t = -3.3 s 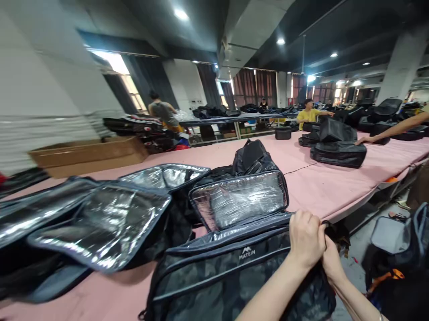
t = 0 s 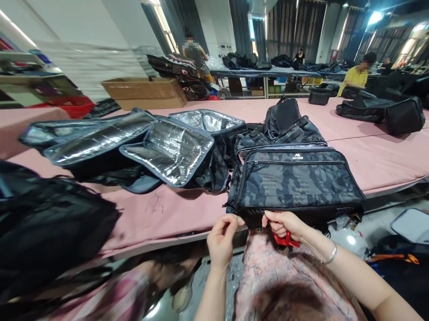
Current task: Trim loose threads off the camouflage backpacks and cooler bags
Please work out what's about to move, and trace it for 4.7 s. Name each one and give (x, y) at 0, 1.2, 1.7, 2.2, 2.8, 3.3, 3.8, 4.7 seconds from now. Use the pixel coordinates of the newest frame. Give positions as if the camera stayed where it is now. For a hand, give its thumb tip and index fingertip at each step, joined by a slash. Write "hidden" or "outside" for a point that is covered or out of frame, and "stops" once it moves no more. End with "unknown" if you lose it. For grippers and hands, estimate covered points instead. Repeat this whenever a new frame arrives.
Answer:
camouflage cooler backpack: (295, 177) (294, 179) (293, 182) (276, 185) (273, 167) (275, 167) (290, 189) (280, 185)
thread snips with red ribbon: (280, 232) (268, 243) (278, 249) (290, 256) (370, 210) (341, 221) (370, 189) (354, 207)
left hand: (232, 222)/(235, 230) (241, 231)/(241, 231) (261, 239)/(260, 241) (288, 232)/(288, 234) (272, 174)/(271, 175) (275, 185)/(274, 186) unknown
right hand: (266, 214)/(266, 227) (248, 228)/(253, 243) (286, 235)/(289, 246) (297, 262)/(291, 264) (374, 206)/(359, 208) (348, 209)/(341, 209) (360, 184)/(350, 181) (352, 197)/(347, 202)

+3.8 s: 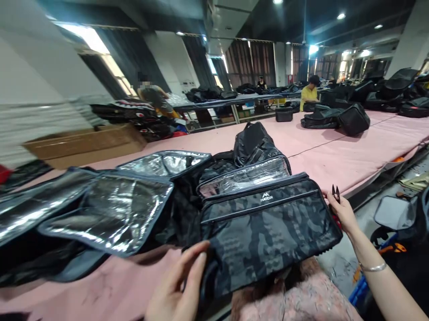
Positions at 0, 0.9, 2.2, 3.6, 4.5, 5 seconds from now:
camouflage cooler backpack: (265, 218) (255, 216) (257, 232) (261, 235) (267, 240) (269, 239)
thread snips with red ribbon: (337, 196) (329, 217) (336, 242) (291, 208) (280, 237) (282, 237)
right hand: (326, 195)/(320, 192) (325, 208)/(323, 213) (334, 247)/(329, 239) (278, 206)/(280, 218) (278, 241)/(282, 241) (279, 240)/(280, 240)

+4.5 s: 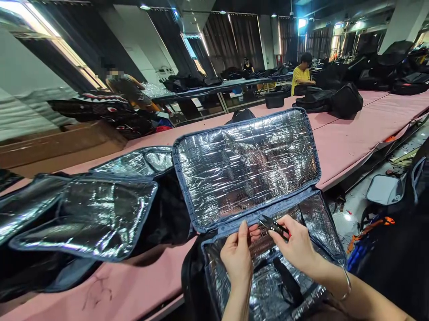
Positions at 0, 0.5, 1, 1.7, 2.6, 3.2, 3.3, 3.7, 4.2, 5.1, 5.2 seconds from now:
camouflage cooler backpack: (261, 232) (264, 230) (258, 224) (259, 218) (261, 225) (260, 225) (262, 225) (259, 228) (265, 234) (264, 225) (264, 225)
thread snips with red ribbon: (275, 227) (277, 227) (291, 203) (285, 189) (276, 198) (275, 189) (275, 190) (285, 203) (290, 211) (338, 132) (339, 132)
left hand: (246, 225)/(251, 227) (247, 224)/(251, 228) (246, 221)/(248, 226) (261, 199)/(259, 205) (240, 232)/(247, 224) (246, 204)/(247, 211) (246, 205)/(248, 212) (235, 225)/(239, 220) (242, 241)/(248, 234) (217, 243)/(226, 232) (202, 235)/(208, 224)
right hand: (273, 232)/(276, 231) (274, 230)/(275, 230) (291, 205)/(289, 200) (279, 194)/(287, 196) (282, 197)/(270, 196) (271, 197)/(275, 197) (272, 197)/(276, 197) (284, 204)/(273, 206) (291, 213)/(283, 212) (327, 132)/(326, 137) (328, 133)/(326, 137)

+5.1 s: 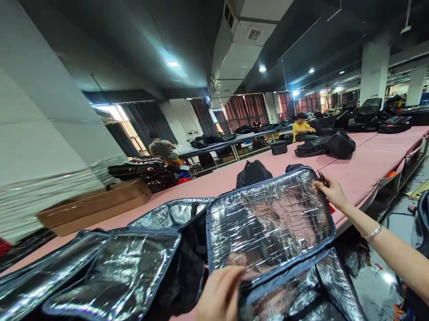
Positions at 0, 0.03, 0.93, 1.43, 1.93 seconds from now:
camouflage cooler backpack: (275, 263) (275, 263) (257, 242) (262, 255) (260, 251)
thread snips with red ribbon: (323, 180) (324, 180) (322, 179) (303, 196) (300, 200)
left hand: (239, 281)/(246, 272) (229, 273)/(233, 264) unknown
right hand: (315, 182)/(317, 184) (315, 182)/(317, 184) (314, 179)/(315, 184) (297, 195)/(303, 202) (292, 201)/(293, 201)

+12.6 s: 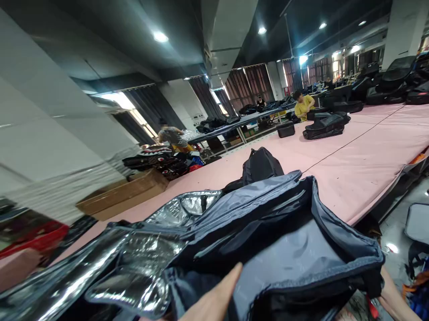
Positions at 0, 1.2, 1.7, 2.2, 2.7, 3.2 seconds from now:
camouflage cooler backpack: (275, 250) (265, 249) (273, 241) (267, 237) (267, 244) (263, 242)
thread snips with red ribbon: hidden hidden (358, 193) (289, 168) stops
right hand: (360, 258)/(353, 253) outside (347, 195)/(342, 199) (287, 176)/(288, 178) (288, 177)/(286, 179) (284, 177)/(285, 178)

